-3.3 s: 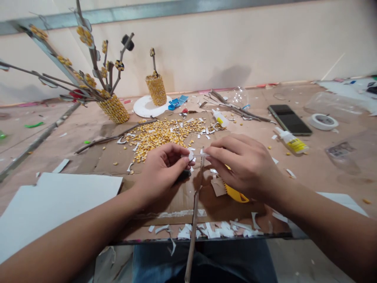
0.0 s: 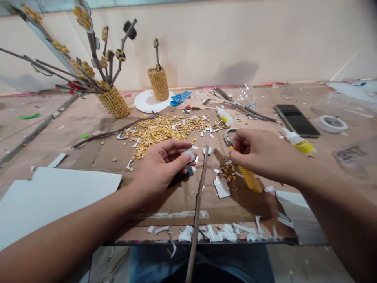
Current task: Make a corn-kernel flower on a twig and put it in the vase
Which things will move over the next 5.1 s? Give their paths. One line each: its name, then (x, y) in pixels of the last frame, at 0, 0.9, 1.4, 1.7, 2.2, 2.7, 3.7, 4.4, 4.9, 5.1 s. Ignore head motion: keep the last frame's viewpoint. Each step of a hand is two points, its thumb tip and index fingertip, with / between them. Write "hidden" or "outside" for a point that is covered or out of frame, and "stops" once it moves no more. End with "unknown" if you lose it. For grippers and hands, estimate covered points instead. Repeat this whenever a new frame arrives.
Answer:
small white cardboard disc: (188, 156) (194, 164) (195, 165) stops
yellow utility knife: (246, 171) (230, 183) (233, 184) (236, 184) (237, 185) (241, 183) (232, 177) stops
left hand: (198, 154)/(193, 149) (203, 168)/(204, 158) (203, 169)/(204, 159) (204, 170)/(205, 161) (204, 170)/(204, 162) (206, 171)/(204, 163) (204, 171)/(203, 161) stops
right hand: (233, 153)/(238, 152) (209, 171)/(204, 177) (210, 171)/(206, 179) (210, 173)/(209, 183) (210, 175)/(215, 187) (210, 174)/(218, 187) (212, 176)/(215, 187) (213, 176)/(215, 186) (214, 176)/(223, 188) (214, 176)/(221, 188)

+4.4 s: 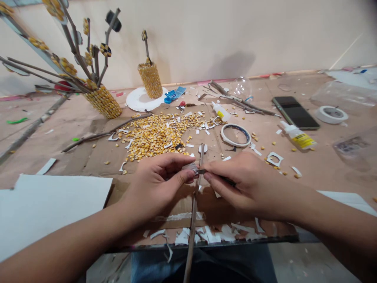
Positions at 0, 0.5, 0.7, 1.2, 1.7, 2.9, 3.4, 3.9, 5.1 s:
small white cardboard disc: (190, 169) (191, 168) (190, 168) (192, 170) (191, 168) (199, 170) (209, 152) (195, 168) (192, 169)
yellow utility knife: (227, 181) (227, 181) (226, 180) (226, 182) (225, 184) (231, 184) (245, 174) (237, 189) (246, 203)
left hand: (197, 173)/(198, 164) (197, 173)/(197, 164) (197, 172)/(196, 164) (197, 173)/(198, 164) (195, 171)/(198, 162) (196, 177)/(195, 179) (198, 182)/(190, 185) (199, 180)/(202, 159) (197, 179)/(198, 161)
right hand: (208, 178)/(211, 188) (209, 177)/(219, 190) (209, 178)/(217, 189) (208, 178)/(213, 187) (206, 177)/(209, 184) (206, 171)/(218, 180) (216, 155)/(222, 155) (205, 161)/(214, 174) (206, 167)/(209, 182)

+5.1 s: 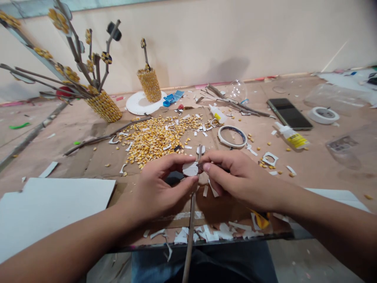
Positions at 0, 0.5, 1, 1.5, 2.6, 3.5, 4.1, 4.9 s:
small white cardboard disc: (190, 169) (190, 171) (191, 172) (193, 175) (187, 161) (187, 163) (184, 157) (192, 171)
thin roll of double-sided tape: (232, 137) (232, 137) (232, 137) (232, 137) (232, 137) (232, 137) (231, 136) (210, 151)
yellow utility knife: (240, 200) (232, 200) (239, 200) (237, 200) hidden (239, 165) (272, 165) (272, 165)
left hand: (195, 179)/(195, 162) (194, 181)/(195, 163) (195, 181)/(197, 165) (195, 180)/(202, 170) (193, 169)/(191, 155) (194, 172)/(190, 157) (191, 166)/(188, 153) (198, 180)/(200, 167)
right hand: (203, 167)/(206, 182) (201, 170)/(206, 185) (201, 170)/(210, 185) (199, 175)/(218, 191) (211, 190)/(228, 199) (220, 155)/(228, 157) (237, 144)/(237, 146) (209, 164)/(212, 165)

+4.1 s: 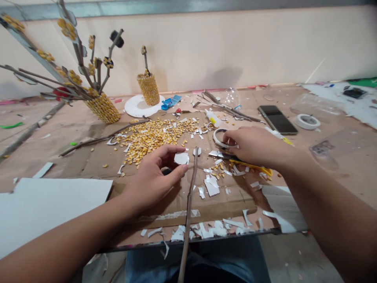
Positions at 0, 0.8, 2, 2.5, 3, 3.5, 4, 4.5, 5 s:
small white cardboard disc: (181, 158) (189, 171) (188, 165) (187, 166) (184, 169) (172, 154) (173, 152) (174, 156) (178, 159)
thin roll of double-sided tape: (225, 138) (205, 150) hidden hidden hidden (210, 148) (226, 130) (231, 127) (225, 138)
left hand: (188, 166)/(185, 154) (194, 179)/(196, 167) (192, 174)/(192, 158) (192, 168)/(193, 162) (192, 170)/(193, 174) (188, 154)/(179, 158) (182, 157)/(179, 144) (187, 162)/(183, 150) (191, 165)/(187, 153)
right hand: (231, 147)/(231, 148) (204, 164)/(207, 166) (201, 165)/(200, 167) (202, 167)/(202, 171) (198, 169)/(196, 170) (206, 161)/(201, 164) (227, 133)/(217, 126) (229, 126)/(222, 118) (218, 133)/(224, 142)

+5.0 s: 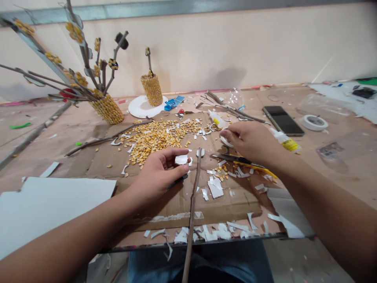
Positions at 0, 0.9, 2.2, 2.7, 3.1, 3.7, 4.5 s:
small white cardboard disc: (181, 160) (187, 167) (193, 174) (194, 168) (196, 172) (195, 171) (194, 167)
yellow utility knife: (245, 163) (244, 164) (221, 171) (225, 173) (222, 177) (223, 167) (251, 210)
left hand: (195, 166)/(191, 154) (198, 175)/(196, 161) (201, 182)/(205, 161) (204, 178)/(202, 159) (202, 182)/(208, 164) (203, 179)/(205, 165) (204, 177)/(204, 155)
right hand: (223, 134)/(228, 143) (224, 156)/(228, 155) (198, 170)/(204, 172) (210, 171)/(205, 175) (208, 176)/(204, 178) (211, 167)/(208, 167) (204, 173)/(214, 190)

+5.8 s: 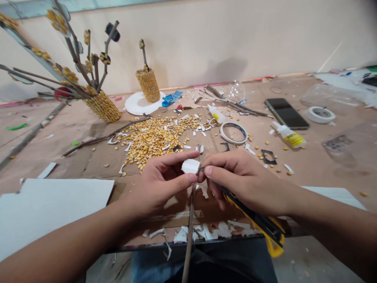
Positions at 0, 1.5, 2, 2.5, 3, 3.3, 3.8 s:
left hand: (201, 178)/(202, 154) (201, 177)/(201, 156) (204, 178)/(202, 160) (203, 177)/(199, 159) stops
right hand: (203, 174)/(210, 192) (204, 176)/(214, 191) (204, 172)/(217, 192) (205, 174)/(215, 193) (205, 174)/(218, 194) stops

